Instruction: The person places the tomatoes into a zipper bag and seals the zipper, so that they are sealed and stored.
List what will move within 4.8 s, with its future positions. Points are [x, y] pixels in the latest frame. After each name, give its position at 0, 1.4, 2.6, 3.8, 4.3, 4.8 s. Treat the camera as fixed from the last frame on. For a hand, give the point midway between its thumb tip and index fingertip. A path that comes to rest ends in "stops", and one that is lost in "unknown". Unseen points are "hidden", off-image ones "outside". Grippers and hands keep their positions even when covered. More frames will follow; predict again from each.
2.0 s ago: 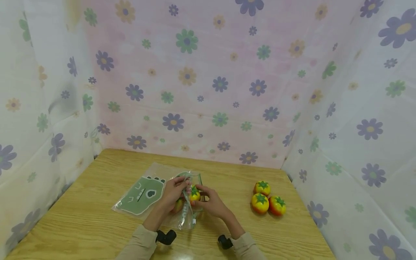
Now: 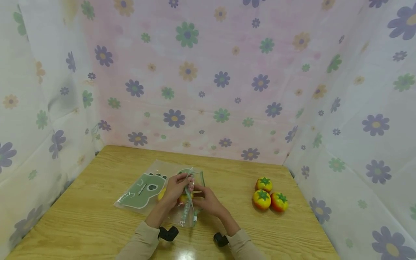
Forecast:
yellow-red toy tomato: [261, 199] [261, 199] [253, 197] [249, 196] [244, 193] [230, 196]
right hand: [192, 193] [233, 187] [257, 192] [253, 194] [248, 191] [235, 196]

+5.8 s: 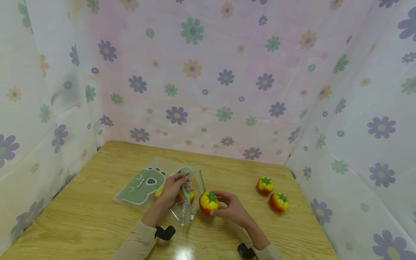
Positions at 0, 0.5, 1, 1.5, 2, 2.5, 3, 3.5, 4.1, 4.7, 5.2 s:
yellow-red toy tomato: [209, 203] [204, 200] [201, 198] [198, 197] [195, 194] [193, 195] [190, 197] [187, 195] stops
right hand: [215, 202] [209, 199] [207, 198] [203, 197] [198, 194] [196, 193] [195, 195] [192, 191] [190, 189] [200, 186] [225, 176]

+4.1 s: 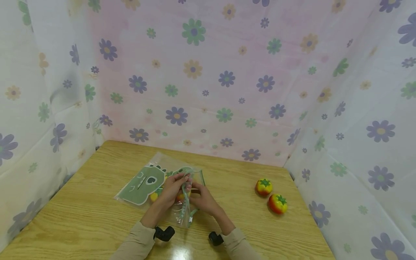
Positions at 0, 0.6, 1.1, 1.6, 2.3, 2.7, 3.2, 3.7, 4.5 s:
right hand: [189, 190] [199, 187] [224, 177] [250, 181] [272, 183] [282, 189] [281, 197] [281, 201] [279, 200]

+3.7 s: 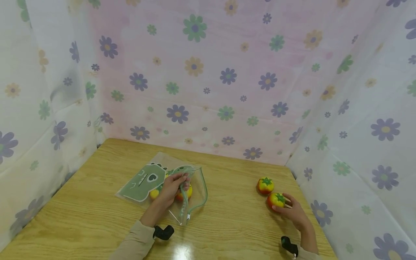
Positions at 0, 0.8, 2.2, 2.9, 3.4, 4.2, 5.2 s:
yellow-red toy tomato: [276, 201] [274, 199] [254, 198] [235, 203] [224, 203] [212, 194] [197, 194]
right hand: [282, 200] [281, 199] [261, 198] [241, 202] [231, 203] [219, 194] [203, 195]

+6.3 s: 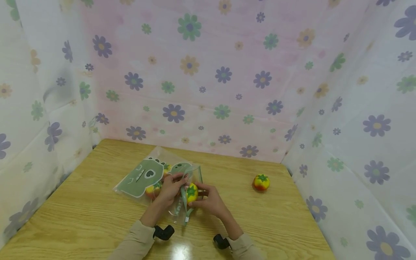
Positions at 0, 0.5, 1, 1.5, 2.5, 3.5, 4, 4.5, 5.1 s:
yellow-red toy tomato: [190, 193] [189, 192] [187, 193] [186, 192] [181, 193] stops
right hand: [195, 193] [194, 191] [191, 192] [188, 191] [188, 187] [208, 183] [225, 180] [250, 173] [268, 180]

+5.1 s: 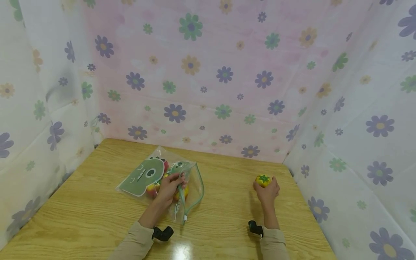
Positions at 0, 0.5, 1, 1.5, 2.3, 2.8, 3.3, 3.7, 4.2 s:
yellow-red toy tomato: [263, 182] [262, 182] [260, 182] [253, 182] [249, 182] [244, 179] [230, 180] [209, 189] [199, 196]
right hand: [270, 180] [268, 180] [264, 180] [259, 181] [254, 180] [250, 178] [235, 180] [215, 189] [204, 195]

